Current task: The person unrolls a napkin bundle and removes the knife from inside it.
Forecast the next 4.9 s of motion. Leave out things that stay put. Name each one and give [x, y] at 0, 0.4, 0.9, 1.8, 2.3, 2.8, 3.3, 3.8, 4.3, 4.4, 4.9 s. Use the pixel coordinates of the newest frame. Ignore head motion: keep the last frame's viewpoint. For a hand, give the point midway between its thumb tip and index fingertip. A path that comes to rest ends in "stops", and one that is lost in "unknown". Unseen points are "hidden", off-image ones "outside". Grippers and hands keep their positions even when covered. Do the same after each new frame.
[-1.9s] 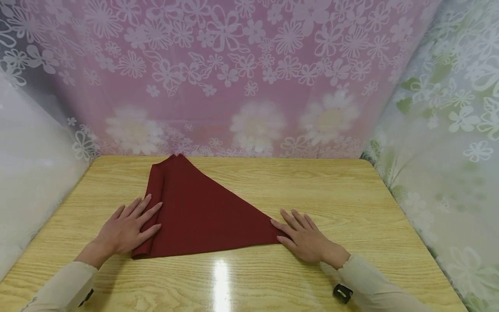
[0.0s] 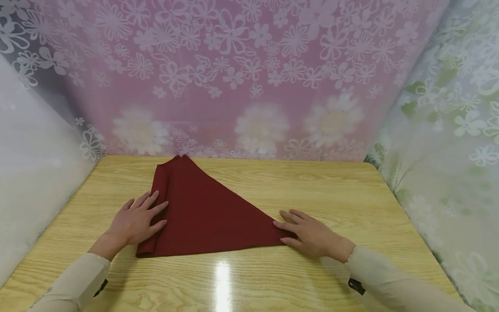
dark red cloth napkin: [204, 217] [204, 216] [203, 216] [200, 216] [200, 215] [198, 216] [207, 216] [227, 213] [251, 211] [255, 210] [260, 209]
gold table knife: hidden hidden hidden [155, 180] [155, 179] [154, 180] [165, 179] [185, 176] [209, 172] [213, 172] [216, 171]
left hand: [173, 212] [171, 211] [167, 211] [153, 215] [156, 213] [154, 215] [166, 213] [187, 209] [212, 203] [216, 203] [221, 204]

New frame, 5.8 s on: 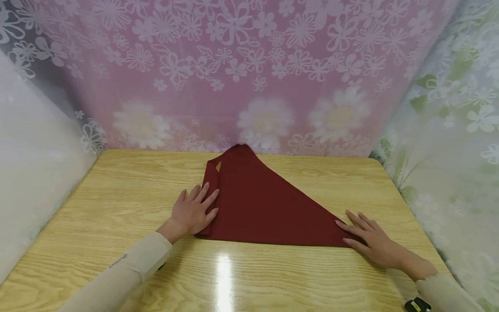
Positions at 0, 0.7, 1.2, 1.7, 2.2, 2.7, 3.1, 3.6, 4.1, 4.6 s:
dark red cloth napkin: [262, 206] [261, 206] [261, 206] [260, 206] [259, 206] [258, 205] [257, 206] [256, 205] [253, 205] [252, 205]
gold table knife: [218, 166] [218, 167] [218, 167] [219, 167] [218, 168] [217, 169] [214, 168] [209, 167] [200, 169] [194, 172]
left hand: [223, 200] [223, 199] [224, 198] [224, 199] [221, 198] [219, 198] [215, 199] [212, 200] [202, 198] [199, 202]

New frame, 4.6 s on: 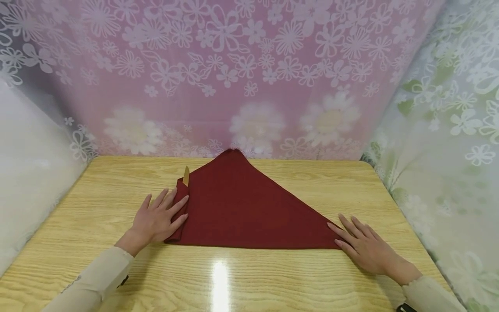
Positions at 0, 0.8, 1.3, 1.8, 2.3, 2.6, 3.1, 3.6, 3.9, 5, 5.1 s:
gold table knife: [186, 177] [186, 177] [186, 177] [186, 177] [186, 178] [186, 178] [187, 180] [187, 180] [187, 181] [177, 183] [177, 183]

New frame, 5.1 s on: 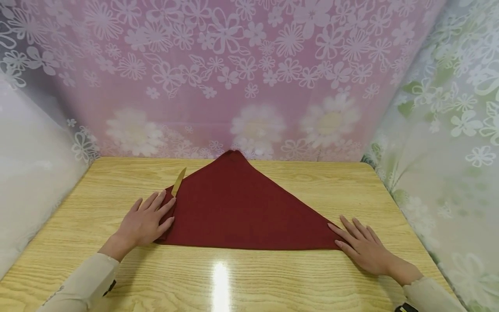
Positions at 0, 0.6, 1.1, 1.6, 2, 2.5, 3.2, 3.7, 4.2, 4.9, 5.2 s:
left hand: [180, 209] [180, 209] [189, 211] [187, 215] [183, 214] [182, 211] [176, 211] [176, 212] [171, 210] [168, 211] [170, 214]

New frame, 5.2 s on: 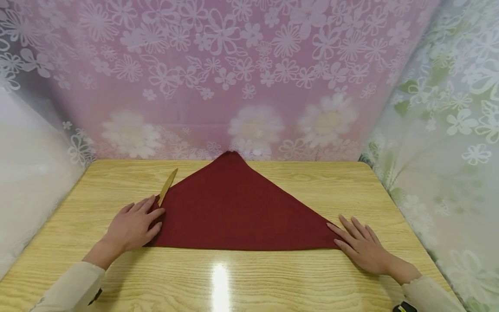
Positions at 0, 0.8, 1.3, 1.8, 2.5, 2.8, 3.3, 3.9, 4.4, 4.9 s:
gold table knife: [167, 187] [166, 188] [163, 191] [163, 191] [162, 192] [162, 193] [162, 193] [160, 197] stops
left hand: [168, 216] [163, 218] [155, 218] [153, 220] [160, 230] [155, 230] [150, 226] [137, 225] stops

